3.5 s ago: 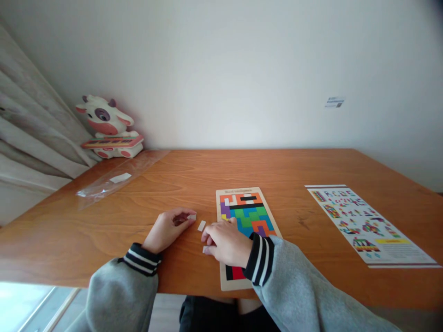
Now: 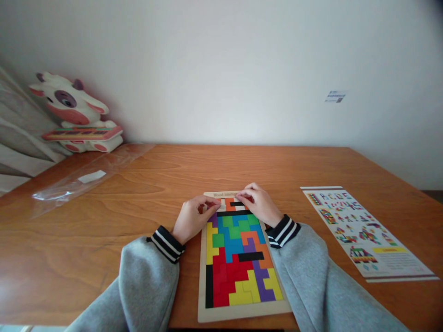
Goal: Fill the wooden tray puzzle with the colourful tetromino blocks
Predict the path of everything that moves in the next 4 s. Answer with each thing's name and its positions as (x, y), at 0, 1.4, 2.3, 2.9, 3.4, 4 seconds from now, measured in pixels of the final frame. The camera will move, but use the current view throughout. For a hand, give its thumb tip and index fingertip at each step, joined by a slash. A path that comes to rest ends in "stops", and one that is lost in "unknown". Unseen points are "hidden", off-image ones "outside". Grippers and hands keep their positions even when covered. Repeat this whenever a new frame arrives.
small white rectangular block: (184, 237) (184, 237) (184, 237) (224, 202) stops
left hand: (220, 205)/(219, 205) (215, 214)/(220, 208) (183, 245)/(193, 219) (224, 205)/(223, 198) (226, 212)/(232, 206) (218, 215)/(223, 206)
right hand: (237, 197)/(236, 198) (228, 218)/(220, 214) (243, 197)/(237, 195) (255, 184)/(252, 183) (255, 185)/(252, 184) (261, 200)/(257, 196)

